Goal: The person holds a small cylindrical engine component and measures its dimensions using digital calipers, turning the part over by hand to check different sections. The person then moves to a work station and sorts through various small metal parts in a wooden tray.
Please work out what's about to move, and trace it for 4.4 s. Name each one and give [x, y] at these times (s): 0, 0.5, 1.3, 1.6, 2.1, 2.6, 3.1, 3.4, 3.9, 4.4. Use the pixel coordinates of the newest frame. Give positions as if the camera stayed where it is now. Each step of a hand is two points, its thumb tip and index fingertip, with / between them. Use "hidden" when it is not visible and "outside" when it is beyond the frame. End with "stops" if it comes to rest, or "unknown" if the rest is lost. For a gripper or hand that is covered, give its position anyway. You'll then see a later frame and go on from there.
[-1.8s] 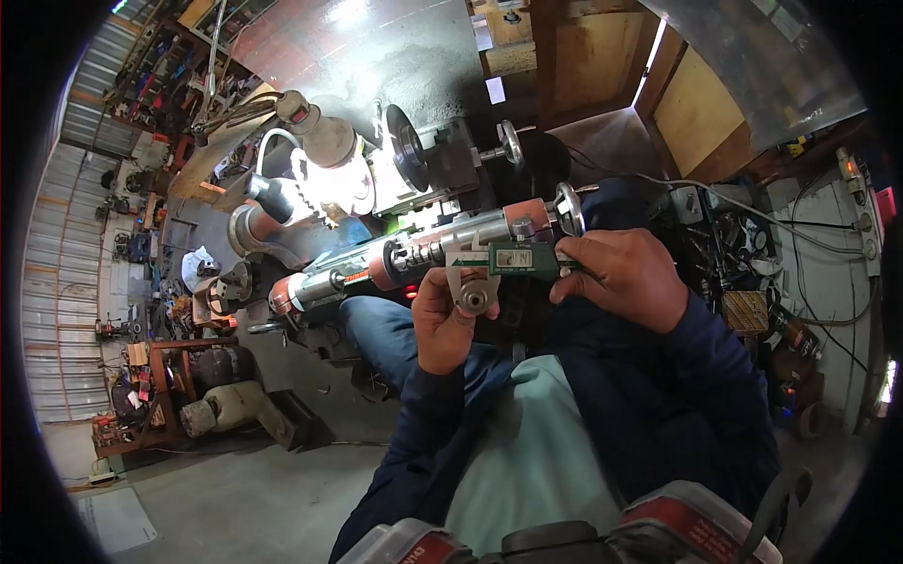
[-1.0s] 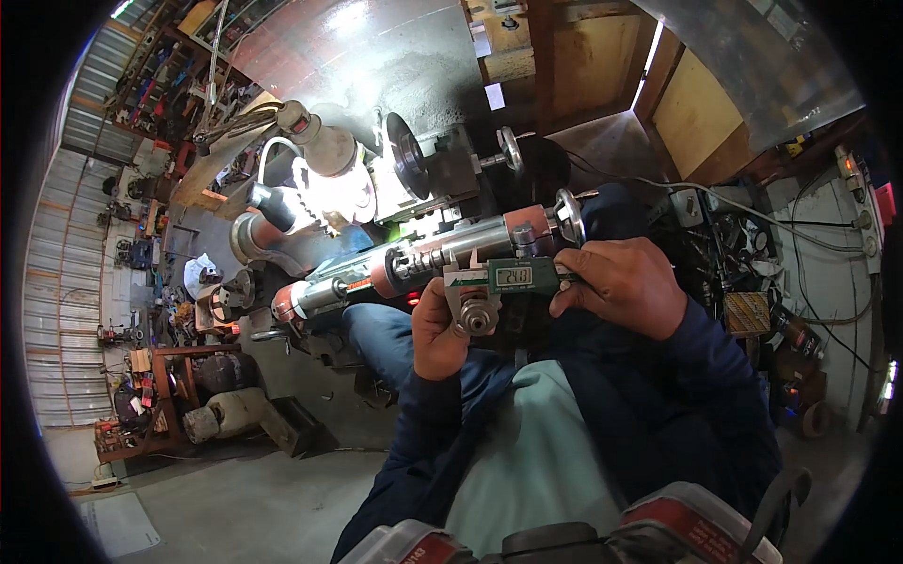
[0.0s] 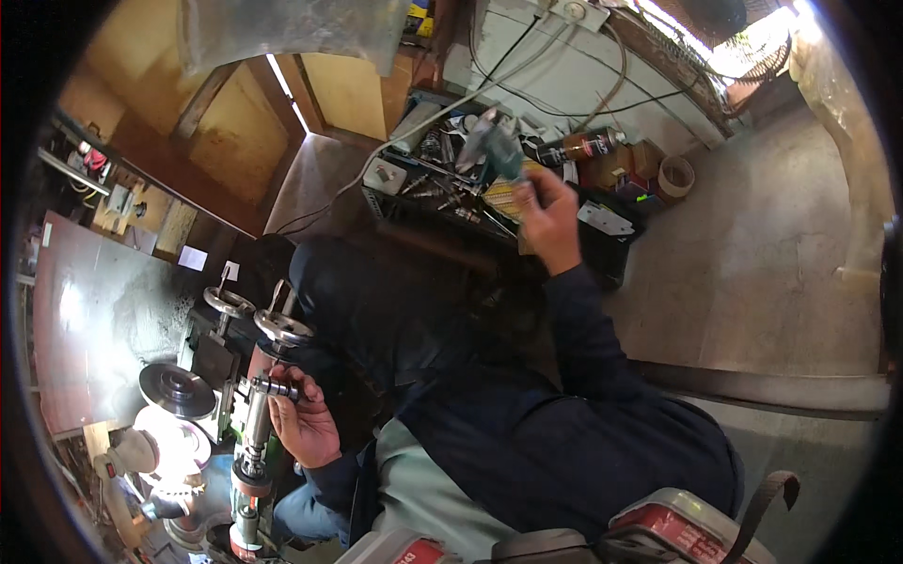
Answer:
green digital caliper: [501, 152] [603, 227] hidden hidden hidden hidden hidden hidden hidden hidden
small steel camshaft: [278, 388] [292, 383] [233, 328] [144, 356] hidden [106, 458] [187, 410] stops
left hand: [276, 400]/[278, 368] [285, 390]/[292, 364] [208, 341]/[220, 294] [128, 374]/[128, 321] unknown
right hand: [510, 186]/[520, 185] [612, 228]/[608, 250] [598, 242]/[604, 254] [599, 225]/[609, 230] [592, 159]/[594, 157] [349, 233]/[335, 208] [215, 396]/[187, 354] [215, 389]/[189, 352] [220, 402]/[190, 362] [221, 409]/[190, 380]

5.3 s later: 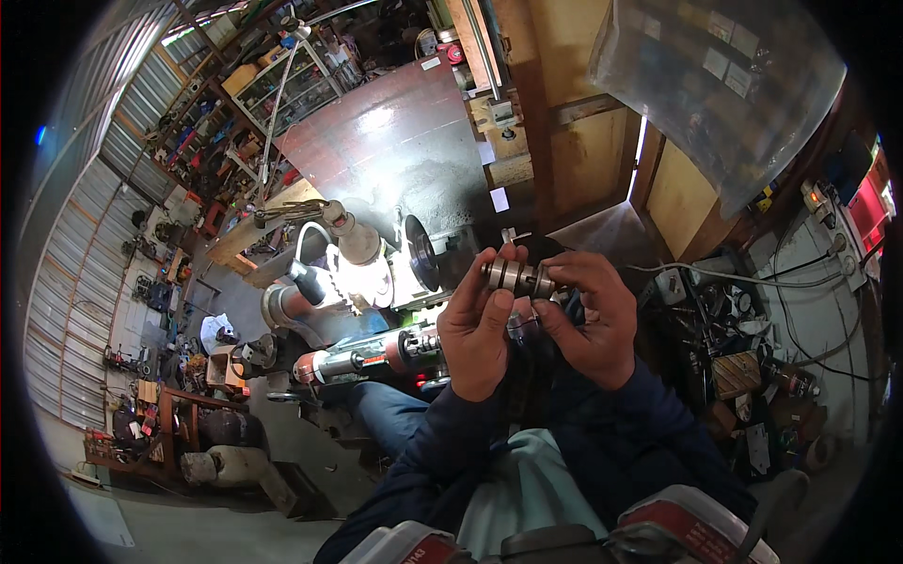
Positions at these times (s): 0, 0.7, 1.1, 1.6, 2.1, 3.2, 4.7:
small steel camshaft: [519, 278] [521, 283] [519, 291] [524, 313] [525, 320] [604, 307] hidden
left hand: [504, 296]/[490, 249] [504, 301]/[488, 255] [521, 313]/[492, 274] [548, 340]/[512, 303] [555, 348]/[519, 307] [562, 336]/[551, 318] [388, 419]/[350, 405]
right hand: [539, 305]/[554, 272] [541, 304]/[554, 270] [551, 296]/[543, 265] [556, 295]/[517, 285] [554, 290]/[508, 293] [627, 313]/[614, 302] [607, 371]/[629, 348]

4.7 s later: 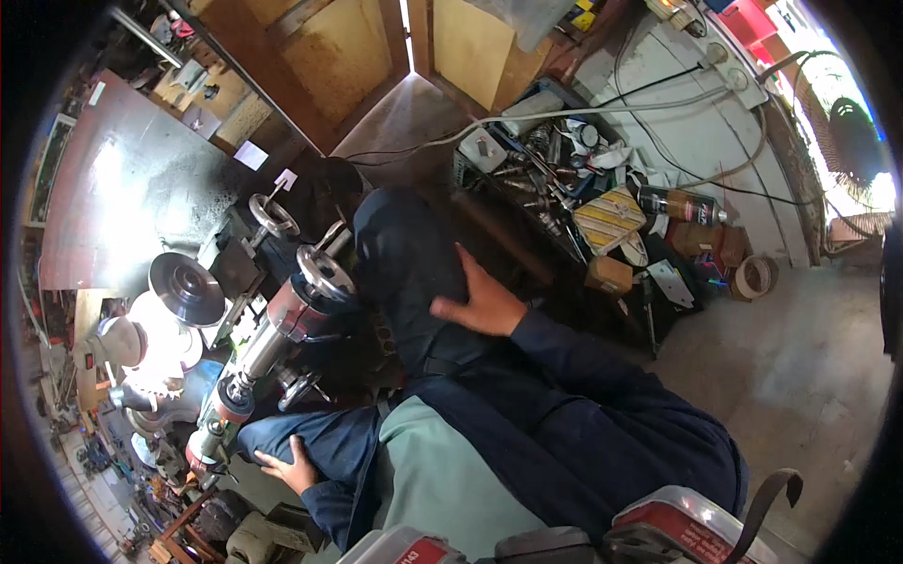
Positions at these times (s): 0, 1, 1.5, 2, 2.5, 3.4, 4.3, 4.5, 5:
steel camshaft with ball bearing: hidden hidden hidden hidden hidden [548, 127] [256, 442] [221, 465] outside
left hand: [290, 445]/[256, 456] [299, 463]/[278, 465] [322, 417]/[311, 401] [351, 411]/[340, 384] [368, 405]/[362, 393] [388, 405]/[377, 391] [268, 431]/[259, 427] [232, 453]/[228, 449] outside
right hand: [438, 294]/[454, 247] [628, 147]/[630, 150] [611, 172]/[628, 158] [584, 239]/[598, 200] [577, 225]/[598, 197] [540, 132]/[546, 119] [240, 441]/[231, 441] [204, 468]/[197, 467] outside

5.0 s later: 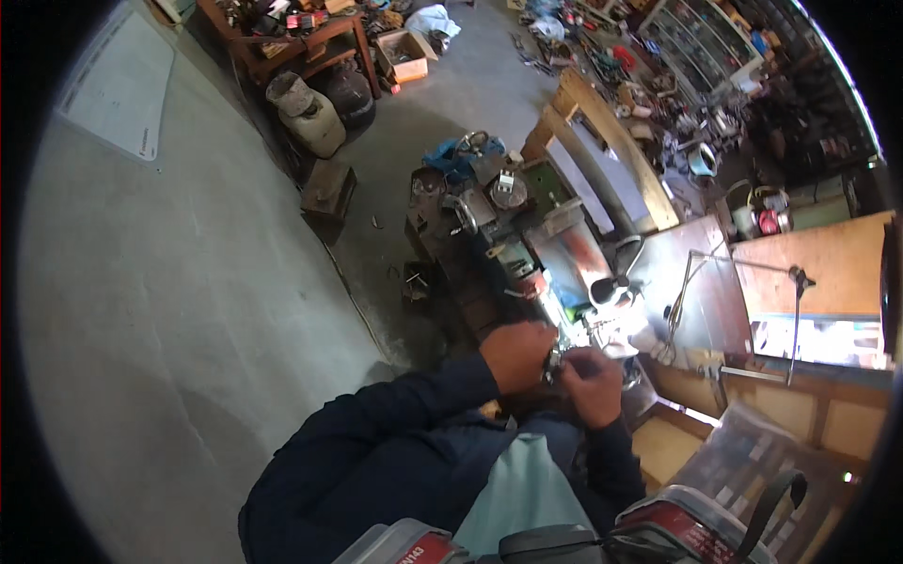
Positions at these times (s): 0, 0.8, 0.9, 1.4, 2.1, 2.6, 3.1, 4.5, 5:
steel camshaft with ball bearing: [552, 364] [330, 247] [315, 246] [282, 249] [291, 59] outside outside outside outside
left hand: [546, 360]/[550, 346] [356, 244]/[334, 233] [342, 244]/[320, 234] [268, 227]/[289, 232] [291, 47]/[298, 51] outside outside outside outside
right hand: [564, 367]/[566, 360] [482, 390]/[489, 359] [489, 379]/[496, 348] [456, 302]/[464, 279] [386, 99]/[397, 92] [425, 27]/[438, 26] [472, 1]/[481, 5] outside outside

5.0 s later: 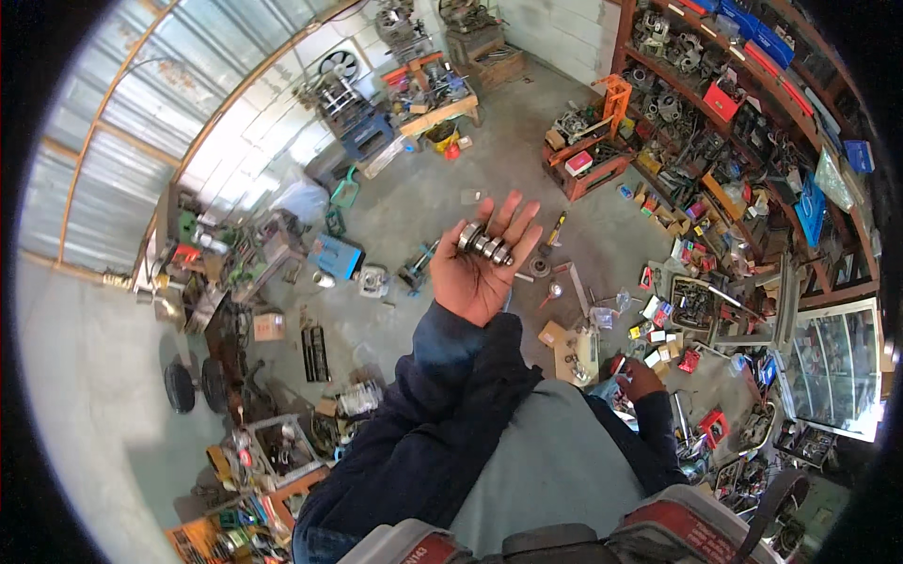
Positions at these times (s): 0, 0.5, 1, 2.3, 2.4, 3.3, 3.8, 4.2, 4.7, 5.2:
steel camshaft with ball bearing: [484, 245] [558, 42] [708, 45] [849, 192] [851, 198] [858, 237] [847, 264] [785, 253] [726, 267] [734, 308]
left hand: [464, 223]/[494, 202] [539, 25]/[564, 22] [698, 37]/[715, 44] [859, 198]/[854, 198] [860, 202]/[855, 203] [865, 230]/[861, 246] [854, 259]/[850, 272] [787, 253]/[783, 260] [726, 269]/[727, 271] [734, 305]/[735, 306]
right hand: [617, 381]/[626, 362] [590, 322]/[600, 310] [621, 278]/[628, 270] [665, 241]/[654, 253] [666, 236]/[658, 247] [690, 249]/[687, 256] [676, 255]/[673, 257] [654, 223]/[651, 227] [689, 292]/[687, 300] [723, 316]/[717, 323]

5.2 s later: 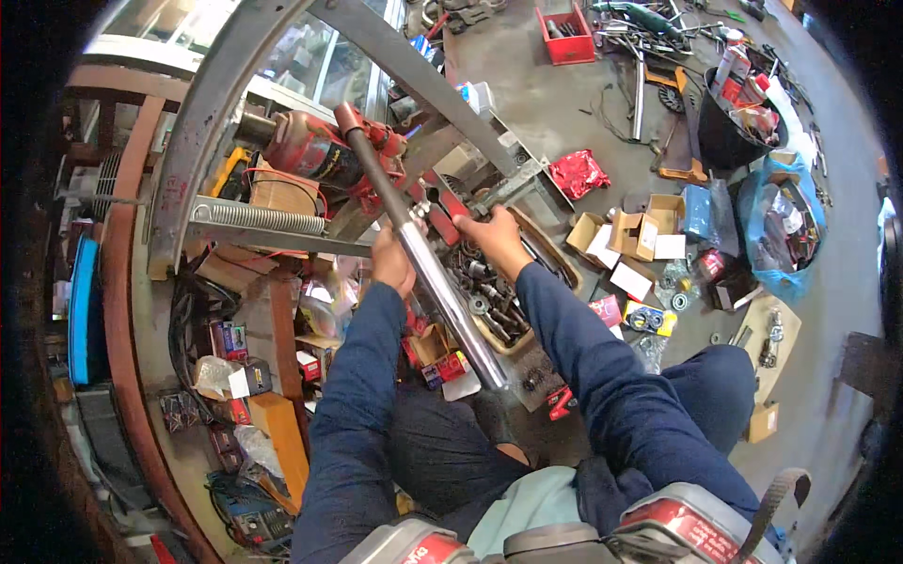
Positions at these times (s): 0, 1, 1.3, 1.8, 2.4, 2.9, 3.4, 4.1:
steel camshaft with ball bearing: [416, 214] [426, 190] [420, 199] [420, 195] [437, 186] stops
left hand: [410, 222]/[408, 216] [441, 199]/[428, 174] [431, 207]/[420, 182] [421, 212]/[406, 187] [428, 214]/[417, 191] [448, 198]/[436, 176] stops
right hand: [457, 219]/[476, 211] [459, 208]/[472, 194] [455, 212]/[470, 196] [453, 214]/[461, 204] [470, 203]/[473, 202] [475, 200]/[471, 201] stops

